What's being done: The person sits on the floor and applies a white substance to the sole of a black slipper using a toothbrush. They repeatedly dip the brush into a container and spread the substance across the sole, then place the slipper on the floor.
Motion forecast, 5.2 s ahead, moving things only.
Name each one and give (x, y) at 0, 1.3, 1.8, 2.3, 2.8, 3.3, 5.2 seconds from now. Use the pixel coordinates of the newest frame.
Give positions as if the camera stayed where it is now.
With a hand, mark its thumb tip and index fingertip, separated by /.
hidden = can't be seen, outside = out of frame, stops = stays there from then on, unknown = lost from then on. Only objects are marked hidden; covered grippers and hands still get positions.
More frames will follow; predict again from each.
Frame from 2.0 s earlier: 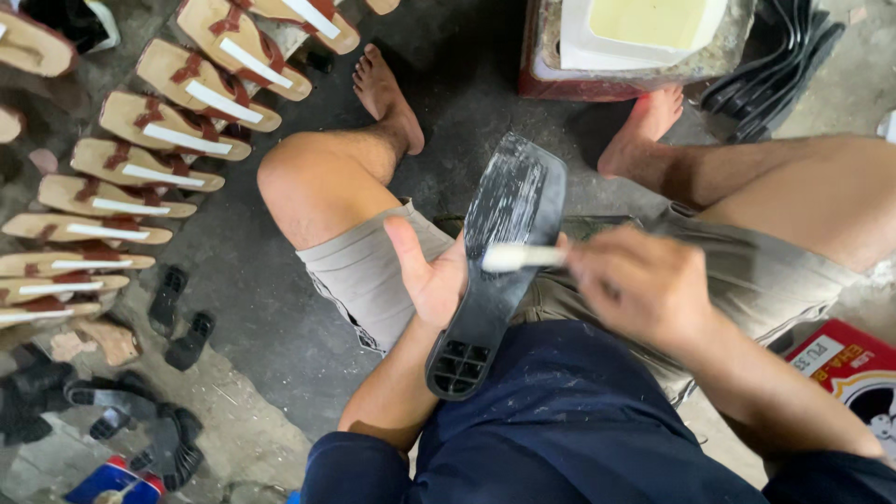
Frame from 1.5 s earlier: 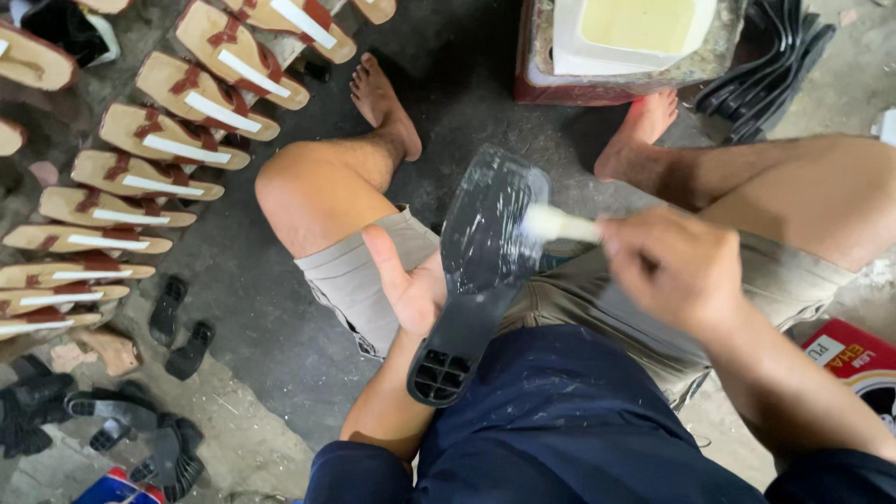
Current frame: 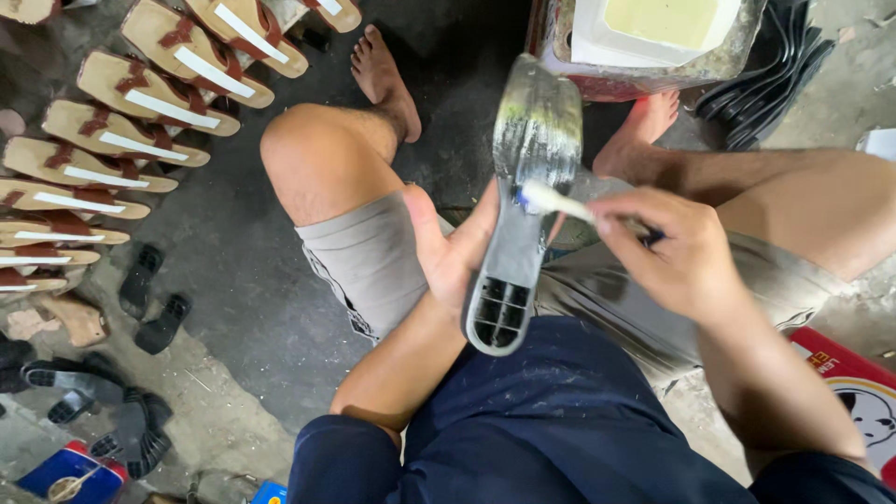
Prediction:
white and blue toothbrush: (582, 211) (561, 287) (637, 229) (699, 37) (607, 230) (606, 249) hidden
black slipper sole: (524, 210) (492, 194) (505, 137) (495, 144) (475, 138) (403, 172) (254, 343)
left hand: (396, 198)/(532, 164) (351, 219)/(485, 160) (517, 268)/(526, 179) (470, 212)/(505, 182) (483, 235)/(508, 191) (497, 273)/(478, 184) (249, 378)/(241, 362)
right hand: (610, 220)/(607, 201) (588, 278)/(591, 272) (579, 266)/(584, 238) (720, 33)/(711, 30) (625, 233)/(622, 213) (625, 243)/(636, 237) unknown

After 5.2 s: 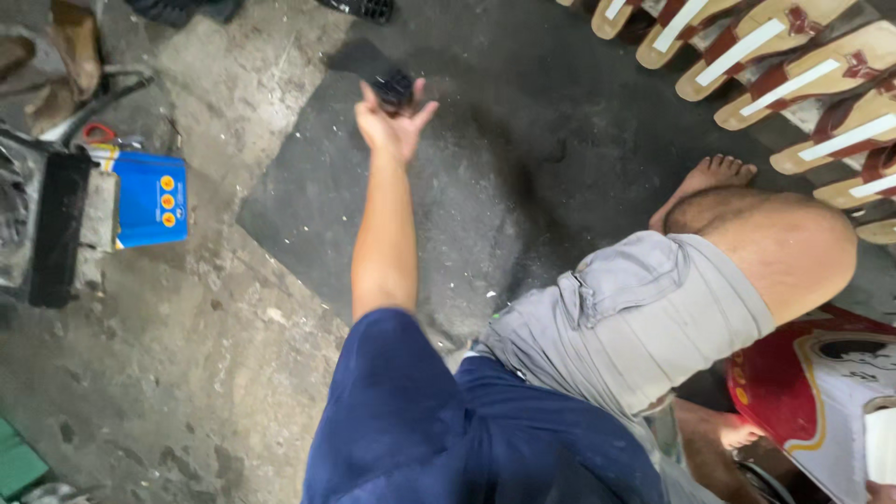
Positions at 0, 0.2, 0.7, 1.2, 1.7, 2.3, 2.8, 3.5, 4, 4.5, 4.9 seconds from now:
black slipper sole: (375, 76) (868, 285) stops
black slipper sole: hidden hidden hidden outside outside (772, 411) (842, 481) (822, 441) (824, 432) (849, 434) (745, 418)
left hand: (372, 102)/(380, 84) (388, 112)/(379, 116) (670, 158)/(675, 125) (891, 264)/outside outside (833, 378)/(838, 408) outside (835, 311)/(880, 463) (838, 295)/outside (846, 292)/outside (801, 346)/(797, 401)

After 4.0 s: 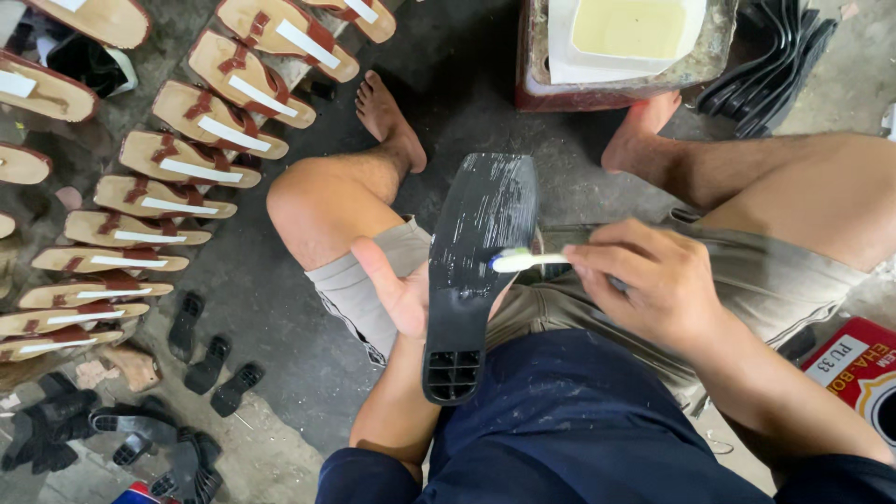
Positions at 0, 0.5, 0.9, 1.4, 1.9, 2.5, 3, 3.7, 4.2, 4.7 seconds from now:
white and blue toothbrush: (554, 259) (558, 244) (667, 48) (629, 151) (543, 246) (571, 199) (597, 262) (660, 25) (585, 229) (583, 230)
black slipper sole: (473, 277) (469, 272) (501, 285) (500, 229) (525, 238) (537, 227) (477, 181) (498, 179) (476, 150) (403, 203)
left hand: (356, 252)/(489, 226) (350, 251)/(479, 223) (434, 239)/(510, 224) (373, 224)/(486, 185) (375, 231)/(494, 168) (370, 237)/(497, 163) (374, 237)/(450, 167) (470, 237)/(491, 202) (484, 256)/(485, 201) (482, 274)/(454, 195)
right hand: (586, 243)/(581, 235) (580, 242)/(576, 236) (690, 75)/(686, 69) (646, 166)/(643, 144) (563, 247)/(559, 241) (582, 217)/(583, 216) (540, 298)/(538, 256) (684, 28)/(683, 24) (605, 225)/(600, 208) (603, 221)/(607, 217)

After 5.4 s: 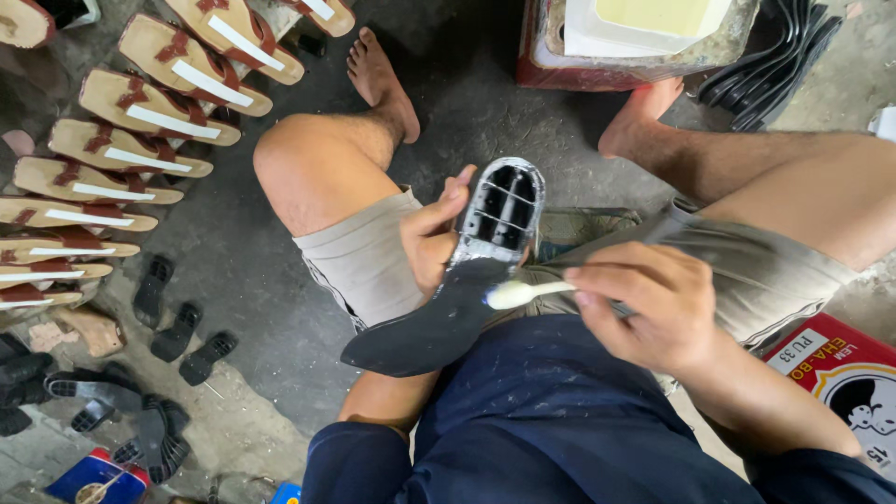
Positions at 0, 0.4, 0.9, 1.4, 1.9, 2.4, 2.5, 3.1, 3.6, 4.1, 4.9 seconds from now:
white and blue toothbrush: (552, 288) (561, 143) (587, 102) (645, 102) outside outside outside outside outside outside (738, 119)
black slipper sole: (459, 280) (436, 298) (331, 277) (252, 371) stops
black slipper sole: hidden hidden hidden hidden hidden outside outside (862, 77) (655, 174) (585, 194) (669, 202)
left hand: (529, 231)/(486, 226) (490, 249)/(444, 214) (292, 337)/(281, 313) (274, 369)/(286, 350) (278, 216)/(269, 200) (394, 206)/(358, 182) (472, 184)/(428, 150) (761, 173)/outside (663, 188)/(695, 114) (488, 154)/(601, 125) (552, 149)/(677, 102)
right hand: (578, 266)/(583, 266) (578, 165)/(585, 165) (614, 127)/(610, 114) (648, 120)/(663, 99) outside outside outside outside outside outside (759, 140)/(761, 122)

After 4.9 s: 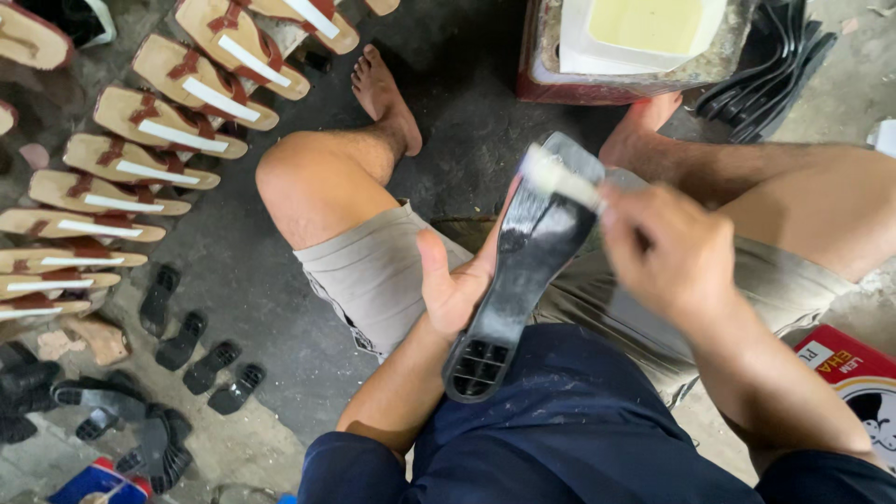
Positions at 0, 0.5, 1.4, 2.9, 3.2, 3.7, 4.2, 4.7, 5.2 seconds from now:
white and blue toothbrush: (588, 193) (602, 198) (567, 263) (574, 170) (546, 249) (581, 216) (674, 244) (670, 27) (631, 210)
black slipper sole: (521, 269) (511, 266) (476, 245) (529, 222) (498, 197) (502, 198) (496, 130) (481, 177) (470, 130)
left hand: (407, 230)/(538, 177) (390, 232)/(523, 200) (358, 215)/(484, 173) (386, 226)/(528, 180) (362, 244)/(485, 158) (359, 231)/(488, 163) (494, 263)/(524, 162) (465, 215)/(488, 188) (482, 238)/(499, 186)
right hand: (608, 211)/(603, 198) (621, 211)/(620, 206) (611, 254)/(605, 252) (608, 184)/(609, 181) (563, 244)/(569, 245) (610, 214)/(616, 219) (580, 279)/(585, 241) (694, 38)/(690, 31) (642, 219)/(638, 201)

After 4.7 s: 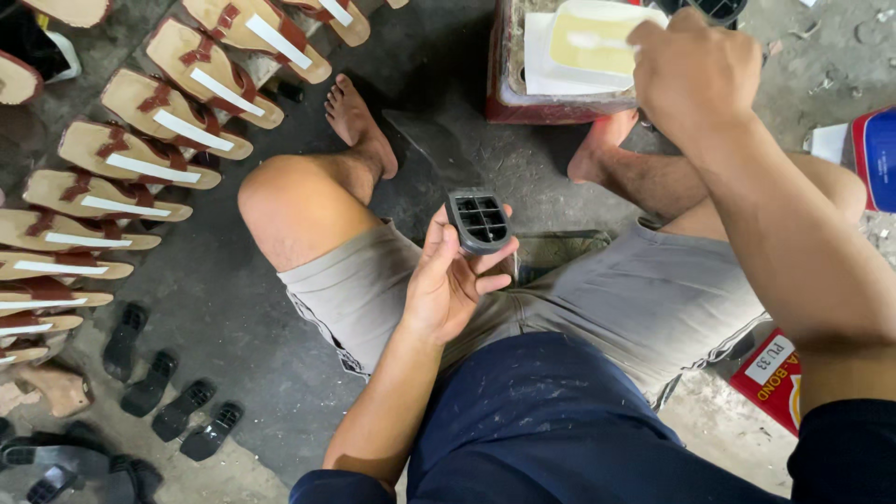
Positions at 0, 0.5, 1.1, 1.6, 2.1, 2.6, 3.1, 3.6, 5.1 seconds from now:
white and blue toothbrush: (627, 43) (605, 214) (578, 221) (553, 249) (540, 208) (615, 145) (614, 114) outside (654, 180)
black slipper sole: (459, 189) (453, 145) (363, 208) (449, 296) (430, 295) (263, 280) (183, 341) stops
left hand: (446, 227)/(467, 200) (464, 248)/(478, 197) (475, 281)/(461, 209) (508, 239)/(454, 238) (497, 249)/(470, 222) (242, 329)/(231, 298) (198, 389)/(206, 374) (285, 252)/(267, 235) (515, 132)/(571, 86)
right hand: (650, 53)/(645, 46) (617, 222)/(611, 205) (601, 219)/(609, 212) (572, 246)/(579, 245) (559, 214)/(566, 215) (630, 173)/(626, 155) (595, 160)/(605, 144) (671, 54)/(690, 31) (617, 215)/(604, 213)

